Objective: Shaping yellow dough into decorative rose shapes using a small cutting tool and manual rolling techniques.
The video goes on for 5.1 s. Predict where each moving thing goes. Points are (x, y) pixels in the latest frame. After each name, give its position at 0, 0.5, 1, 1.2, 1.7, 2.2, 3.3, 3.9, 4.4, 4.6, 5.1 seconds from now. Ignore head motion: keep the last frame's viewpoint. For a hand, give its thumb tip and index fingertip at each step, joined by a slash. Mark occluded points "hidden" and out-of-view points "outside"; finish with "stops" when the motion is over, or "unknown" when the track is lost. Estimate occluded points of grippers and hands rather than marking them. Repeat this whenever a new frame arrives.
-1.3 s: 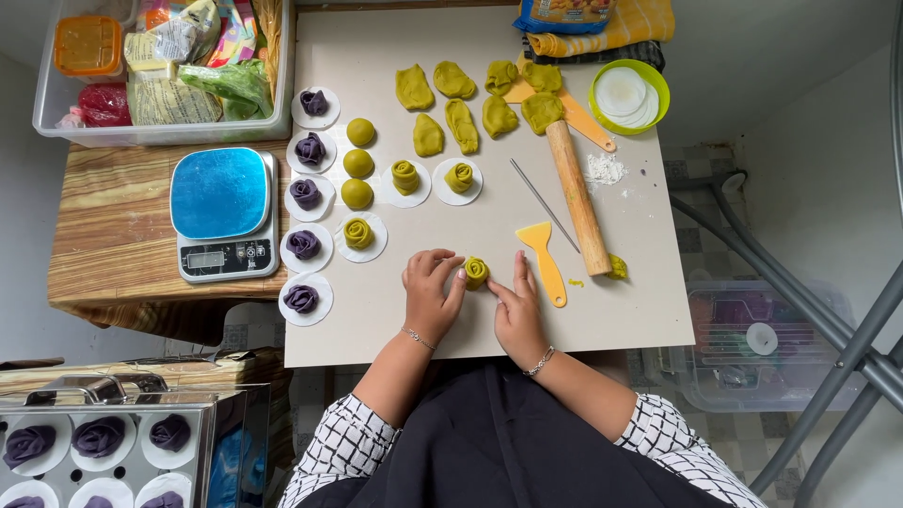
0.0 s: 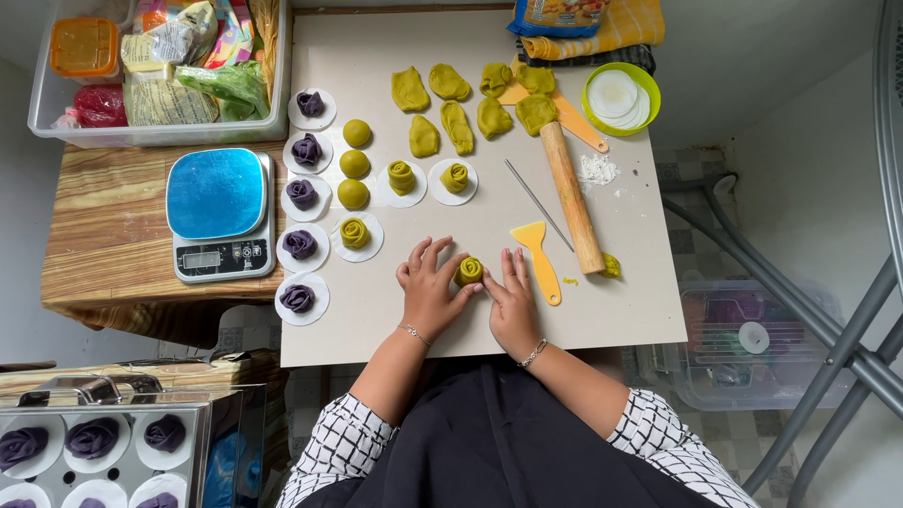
left hand: (479, 287)/(466, 260) (470, 287)/(461, 262) (476, 285)/(466, 258) (480, 285)/(469, 257) (480, 286)/(468, 262) (481, 288)/(467, 262) (483, 289)/(468, 259) (478, 289)/(468, 261) (479, 289)/(468, 260) (479, 290)/(468, 259) (489, 299)/(489, 273)
right hand: (500, 295)/(481, 272) (504, 296)/(484, 265) (501, 296)/(483, 264) (503, 295)/(487, 259) (502, 295)/(482, 263) (502, 294)/(484, 264) (506, 279)/(479, 253) (507, 281)/(479, 260) (508, 276)/(483, 266) (507, 276)/(483, 269) (522, 277)/(519, 254)

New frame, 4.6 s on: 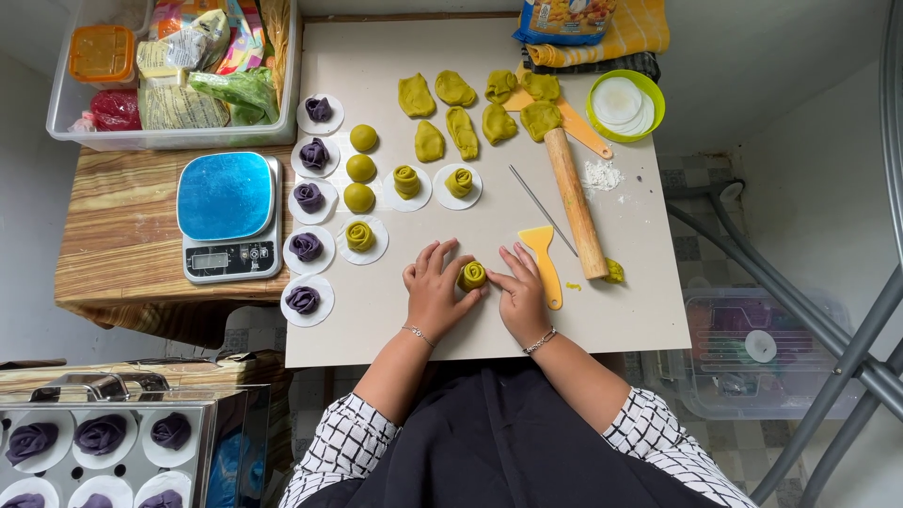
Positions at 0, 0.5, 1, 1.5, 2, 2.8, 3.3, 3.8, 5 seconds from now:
small yellow plastic scraper: (545, 261) (545, 261) (545, 261) (545, 261) (545, 261) (545, 261) (545, 248) (535, 273) (509, 286)
round white paper liner: hidden hidden hidden hidden (618, 95) (529, 302) (437, 297) (430, 295) (403, 302)
left hand: (482, 293)/(470, 262) (491, 302)/(491, 275) (545, 310)/(541, 277) (535, 279)/(546, 244) (536, 272)/(547, 243) (515, 310)/(496, 265) (423, 304)/(411, 265) (411, 305)/(427, 282) (466, 286)/(458, 269)
right hand: (509, 279)/(486, 273) (524, 281)/(521, 258) (632, 179)/(644, 171) (626, 108)/(646, 102) (638, 104)/(646, 100) (558, 292)/(552, 290) (553, 288)/(561, 279) (561, 288)/(562, 282) (529, 290)/(524, 275)

